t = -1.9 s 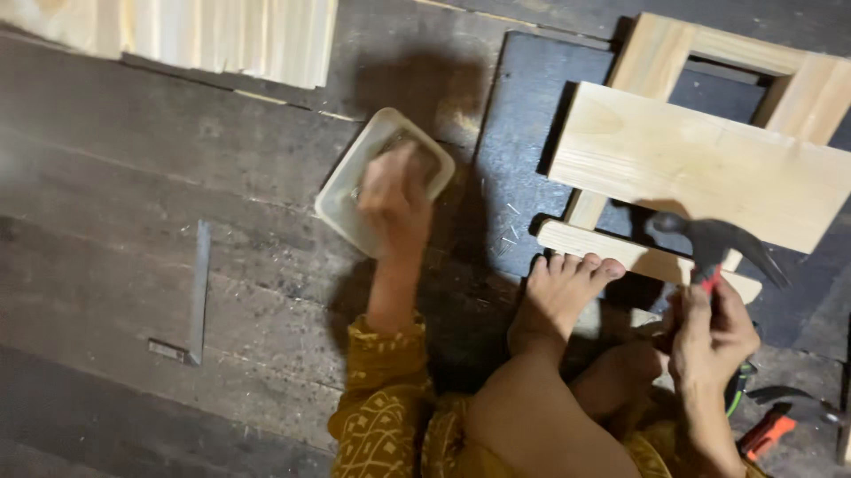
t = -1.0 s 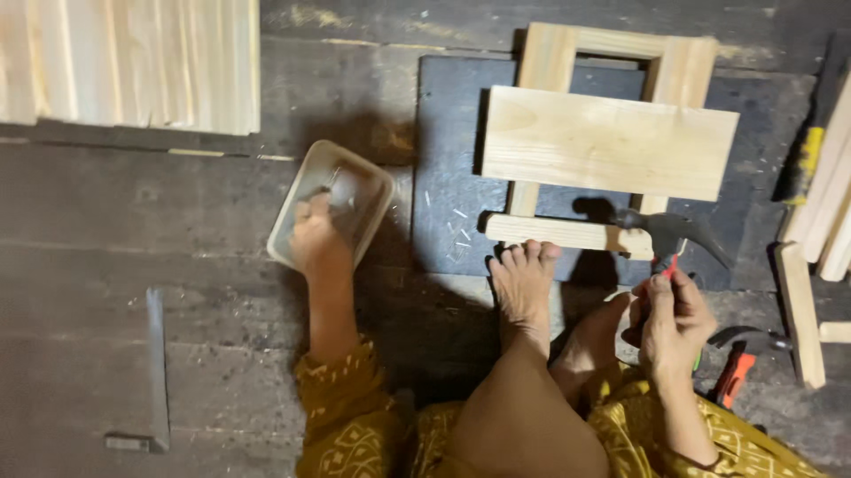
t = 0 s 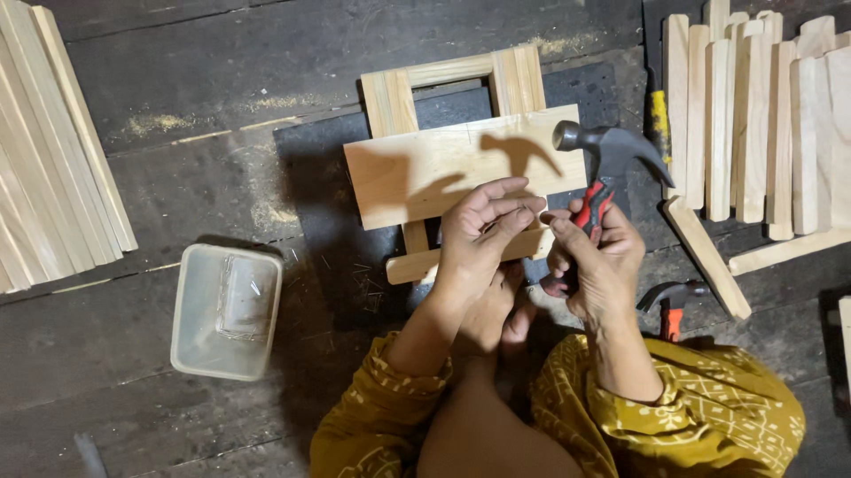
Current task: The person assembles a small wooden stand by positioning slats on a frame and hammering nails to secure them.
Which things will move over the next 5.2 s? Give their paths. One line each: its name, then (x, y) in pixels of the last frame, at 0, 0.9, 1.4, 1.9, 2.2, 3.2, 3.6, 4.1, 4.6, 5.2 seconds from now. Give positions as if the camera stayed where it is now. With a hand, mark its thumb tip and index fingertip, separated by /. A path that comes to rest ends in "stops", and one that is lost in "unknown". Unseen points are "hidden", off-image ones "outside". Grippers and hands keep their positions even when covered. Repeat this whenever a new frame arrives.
claw hammer with red and black handle: (594, 202) (634, 205) (621, 201) (615, 206) (613, 198) (595, 141) (567, 141) (580, 161) (554, 145) (552, 151)
small metal nail: (545, 206) (512, 112) (515, 114) (517, 113) (521, 109) (516, 114) (510, 117) stops
left hand: (535, 212)/(528, 178) (504, 113)/(503, 112) (506, 112)/(506, 112) (510, 115)/(509, 114) (507, 109)/(511, 118) (505, 122)/(505, 131) (508, 122)/(502, 130) (482, 133)/(490, 119) (488, 156)/(483, 127) (486, 156)/(482, 127)
right hand: (556, 221)/(576, 209) (600, 216)/(612, 209) (593, 214)/(604, 204) (591, 216)/(601, 207) (584, 208)/(595, 208) (588, 155)/(586, 162) (567, 159)/(569, 160) (583, 181)/(578, 180) (571, 164)/(562, 152) (572, 172)/(559, 164)

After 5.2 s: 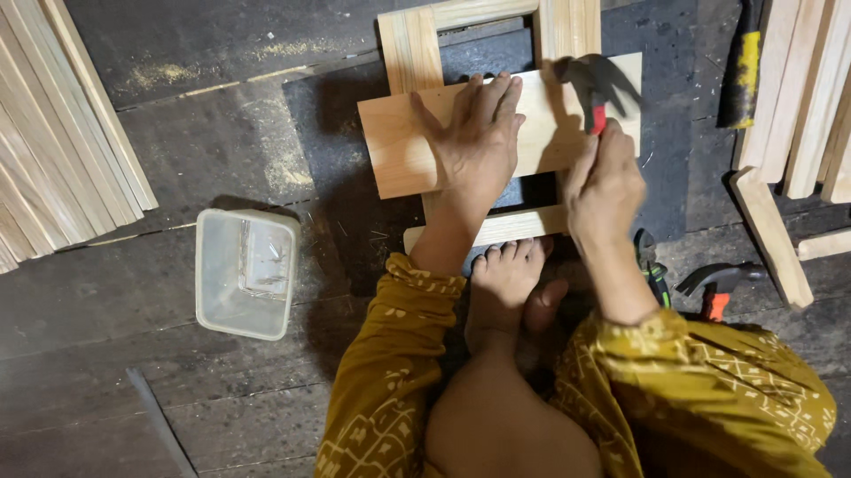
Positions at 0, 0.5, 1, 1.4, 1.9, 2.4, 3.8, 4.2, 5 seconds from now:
claw hammer with red and black handle: (597, 117) (665, 149) (715, 150) (637, 112) (610, 102) (674, 111) (709, 61) (638, 57) (658, 112)
right hand: (619, 145)/(604, 133) (640, 168)/(635, 152) (682, 174)/(674, 153) (632, 131)/(619, 111) (618, 130)/(606, 122) (671, 135)/(674, 103) (699, 87)/(678, 84) (651, 77)/(636, 96) (652, 134)/(635, 127)

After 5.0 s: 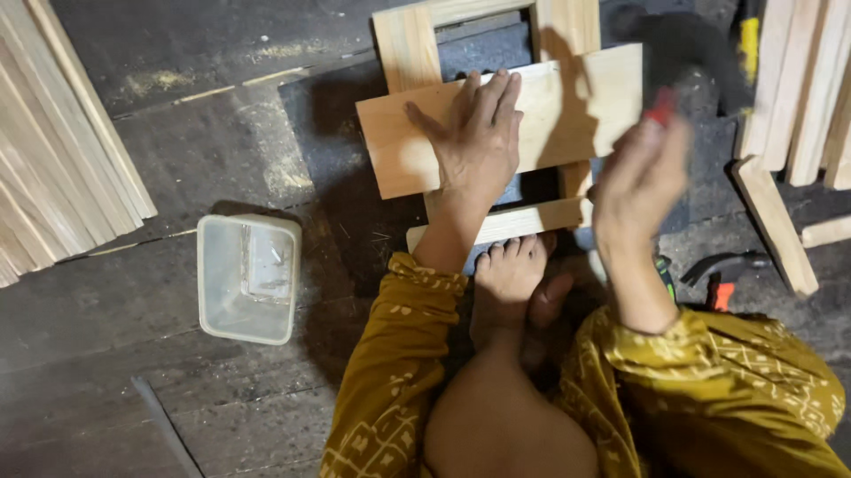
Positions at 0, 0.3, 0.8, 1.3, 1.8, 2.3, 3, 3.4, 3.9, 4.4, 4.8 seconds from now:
claw hammer with red and black handle: (661, 106) (591, 108) (592, 117) (632, 123) (572, 132) (675, 138) (619, 135) (678, 138) (677, 138) (673, 145) (679, 107)
right hand: (656, 128)/(638, 122) (593, 134)/(588, 126) (594, 137)/(570, 149) (624, 150)/(612, 142) (591, 120)/(595, 105) (670, 159)/(660, 137) (621, 150)/(605, 158) (660, 153)/(652, 133) (661, 153)/(650, 133) (657, 159)/(652, 130) (666, 133)/(659, 97)

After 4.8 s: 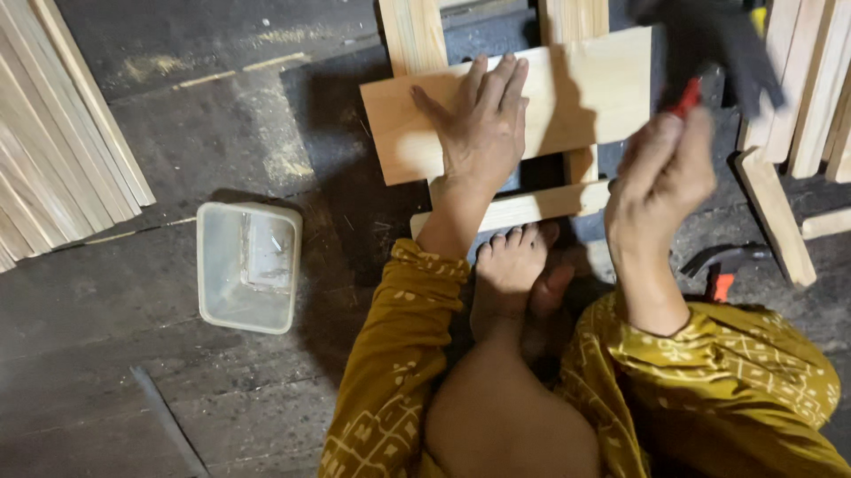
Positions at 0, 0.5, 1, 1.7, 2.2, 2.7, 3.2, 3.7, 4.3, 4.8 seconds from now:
claw hammer with red and black handle: (685, 97) (666, 101) (681, 92) (589, 108) (657, 128) (638, 68) (633, 73) (631, 70) (673, 84) (683, 72)
right hand: (671, 123)/(664, 87) (653, 120)/(655, 87) (669, 118)/(662, 92) (590, 116)/(602, 95) (658, 150)/(636, 147) (641, 96)/(614, 94) (635, 97)/(605, 108) (638, 99)/(608, 125) (667, 102)/(645, 84) (672, 95)/(654, 78)

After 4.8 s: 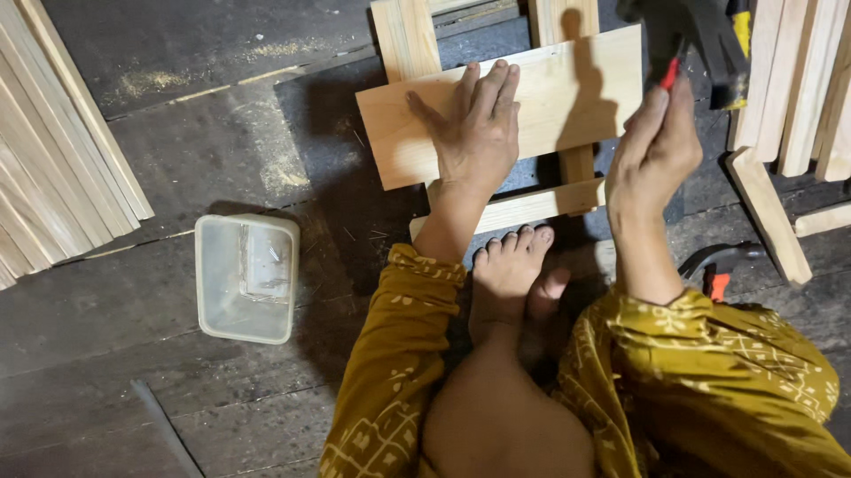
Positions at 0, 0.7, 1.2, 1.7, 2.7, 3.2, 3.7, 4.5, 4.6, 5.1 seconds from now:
claw hammer with red and black handle: (668, 74) (574, 104) (645, 157) (623, 147) (571, 140) (589, 149) (583, 147) (543, 142) (558, 140) (615, 139)
left hand: (516, 103)/(512, 68) (517, 97)/(510, 73) (518, 107)/(487, 65) (494, 118)/(487, 79) (494, 113)/(488, 78) stops
right hand: (657, 98)/(639, 81) (575, 114)/(590, 99) (633, 175)/(622, 181) (620, 165)/(609, 163) (577, 156)/(561, 167) (581, 157)/(562, 167) (577, 163)/(568, 159) (560, 154)/(560, 129) (562, 160)/(568, 131) (618, 163)/(631, 132)

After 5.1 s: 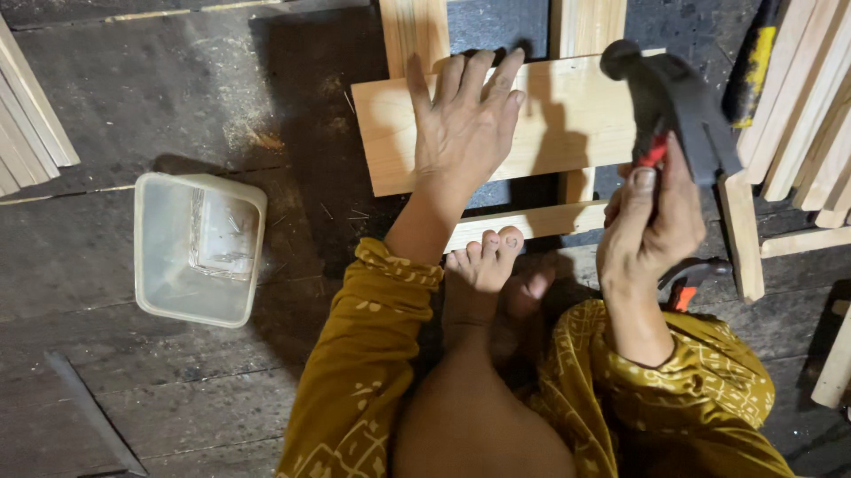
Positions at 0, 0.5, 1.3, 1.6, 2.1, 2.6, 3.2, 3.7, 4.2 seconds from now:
claw hammer with red and black handle: (653, 150) (609, 122) (721, 150) (625, 116) (620, 127) (613, 120) (624, 121) (622, 113) (640, 128)
right hand: (652, 177)/(673, 145) (625, 152)/(626, 112) (700, 180)/(732, 145) (624, 143)/(627, 109) (624, 146)/(630, 110) (616, 145)/(629, 113) (618, 146)/(626, 113) (622, 138)/(620, 107) (639, 151)/(631, 132)

